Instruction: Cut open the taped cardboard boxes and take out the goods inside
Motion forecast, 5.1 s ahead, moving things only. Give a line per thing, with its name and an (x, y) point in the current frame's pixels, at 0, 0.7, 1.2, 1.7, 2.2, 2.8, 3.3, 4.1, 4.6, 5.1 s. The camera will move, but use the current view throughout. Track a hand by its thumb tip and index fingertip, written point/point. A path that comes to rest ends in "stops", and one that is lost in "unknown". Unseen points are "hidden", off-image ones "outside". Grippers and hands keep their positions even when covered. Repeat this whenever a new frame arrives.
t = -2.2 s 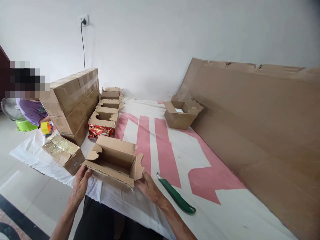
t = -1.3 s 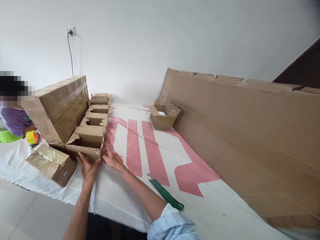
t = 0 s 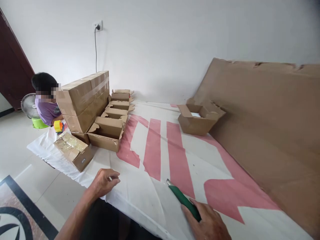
green utility knife: (184, 201) (185, 200) (185, 200) (188, 196) (186, 190) (157, 178) (157, 177) (160, 177) (155, 164) (156, 165)
small taped cardboard box: (74, 151) (75, 147) (83, 155) (117, 170) (124, 174) stops
left hand: (117, 177)/(117, 174) (64, 137)/(61, 139) (70, 147)/(67, 145) (98, 168)/(96, 158) (98, 168)/(101, 161) (102, 168)/(102, 163) (105, 163)/(102, 161) (104, 165)/(103, 160) (102, 161)/(105, 163) (104, 159)/(104, 165)
right hand: (185, 206)/(185, 201) (185, 204)/(187, 200) (186, 204)/(187, 200) (191, 202)/(191, 199) (184, 193)/(185, 196) (148, 181)/(152, 179) (148, 181)/(152, 179) (149, 179)/(153, 178) (145, 168)/(151, 171) (146, 168)/(153, 172)

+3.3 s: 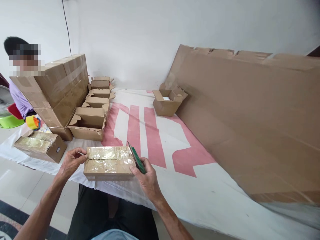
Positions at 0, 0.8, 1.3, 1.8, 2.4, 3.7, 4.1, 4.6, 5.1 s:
green utility knife: (138, 160) (139, 159) (134, 149) (134, 149) (134, 149) (131, 147) (133, 147) (132, 146) (132, 139)
small taped cardboard box: (110, 163) (110, 162) (110, 161) (109, 161) (109, 160) (105, 155) (107, 156) (107, 161) (107, 158)
left hand: (90, 156)/(86, 155) (88, 159)/(87, 154) (86, 155)/(89, 156) (88, 153)/(88, 158) (86, 151)/(85, 154) (84, 151)/(86, 154) (85, 155)/(88, 155) (91, 161)/(91, 159) (90, 159)/(93, 152)
right hand: (130, 165)/(133, 162) (131, 163)/(134, 161) (127, 153)/(133, 155) (128, 153)/(134, 156) (128, 152)/(133, 155) (126, 152)/(131, 153) (127, 152)/(131, 153) (126, 151)/(130, 153) (128, 142)/(128, 144)

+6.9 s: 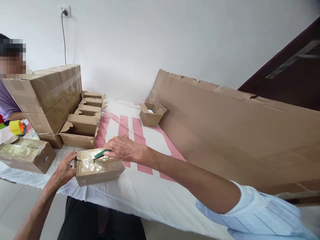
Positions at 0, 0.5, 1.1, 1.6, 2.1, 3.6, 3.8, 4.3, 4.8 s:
green utility knife: (102, 154) (133, 149) (110, 154) (96, 155) (125, 152) (163, 183) stops
small taped cardboard box: (99, 167) (100, 165) (100, 167) (99, 167) (103, 166) (106, 169) stops
left hand: (79, 168)/(85, 158) (80, 167)/(84, 158) (81, 168)/(86, 158) (81, 168)/(87, 157) (84, 168)/(90, 156) (91, 179)/(92, 148) (92, 181)/(90, 148) (85, 150)/(83, 150) (84, 141)/(82, 141)
right hand: (105, 151)/(111, 154) (133, 147)/(137, 151) (109, 154)/(109, 158) (99, 154)/(104, 157) (126, 150)/(128, 153) (118, 169)/(121, 154) (123, 167)/(118, 156) (134, 159)/(128, 153) (138, 161)/(133, 158)

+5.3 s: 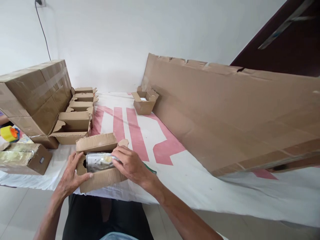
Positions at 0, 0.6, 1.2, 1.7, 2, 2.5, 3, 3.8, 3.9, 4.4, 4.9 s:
small taped cardboard box: (100, 164) (100, 162) (101, 164) (101, 170) stops
white Super Meal pouch: (101, 161) (100, 161) (99, 160) (104, 146) (98, 137) (104, 144) (101, 145) (92, 128) (92, 129) (94, 130) (100, 135)
left hand: (91, 172)/(85, 153) (91, 172)/(81, 150) (92, 173)/(81, 150) (86, 162)/(77, 144) (89, 153)/(84, 137) (95, 154)/(102, 149) (85, 144)/(80, 132) (87, 137)/(79, 130) (88, 137)/(80, 129) (83, 135)/(77, 124) (85, 137)/(90, 131)
right hand: (114, 157)/(111, 158) (108, 158)/(108, 160) (106, 155)/(108, 160) (114, 134)/(115, 139) (111, 129)/(111, 133) (120, 128)/(103, 136) (117, 140)/(104, 135) (103, 130)/(102, 125) (104, 129)/(102, 124) (109, 130)/(108, 114) (111, 138)/(110, 127)

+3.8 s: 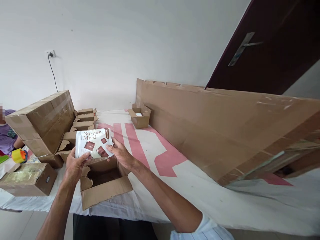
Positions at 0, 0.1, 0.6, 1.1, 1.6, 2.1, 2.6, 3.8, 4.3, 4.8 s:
white Super Meal pouch: (94, 144) (95, 144) (97, 145) (101, 150) (101, 152) (99, 153) (97, 156) (97, 156) (97, 155) (96, 154)
left hand: (91, 152)/(84, 146) (91, 152)/(85, 146) (87, 151)/(82, 141) (89, 152)/(93, 147) (88, 154)/(93, 152) (88, 157)/(92, 153) (85, 159)/(91, 158) (88, 160)/(89, 155) stops
right hand: (104, 145)/(103, 141) (104, 145)/(103, 141) (108, 144)/(108, 131) (111, 152)/(110, 143) (106, 156)/(109, 143) (108, 153)/(108, 145) (109, 156)/(111, 150) (109, 156)/(112, 158) (108, 158)/(108, 162) (109, 154)/(105, 157)

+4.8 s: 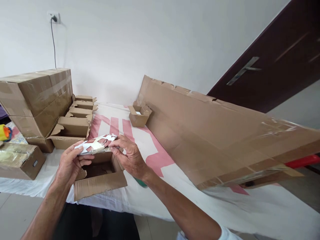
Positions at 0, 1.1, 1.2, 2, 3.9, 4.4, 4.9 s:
white Super Meal pouch: (97, 144) (93, 145) (93, 146) (94, 145) (90, 130) (93, 125) (92, 120)
right hand: (111, 146)/(107, 149) (105, 150)/(107, 155) (105, 149)/(108, 155) (109, 145)/(109, 148) (100, 141)/(102, 127) (99, 133)/(102, 127) (102, 131)/(103, 123)

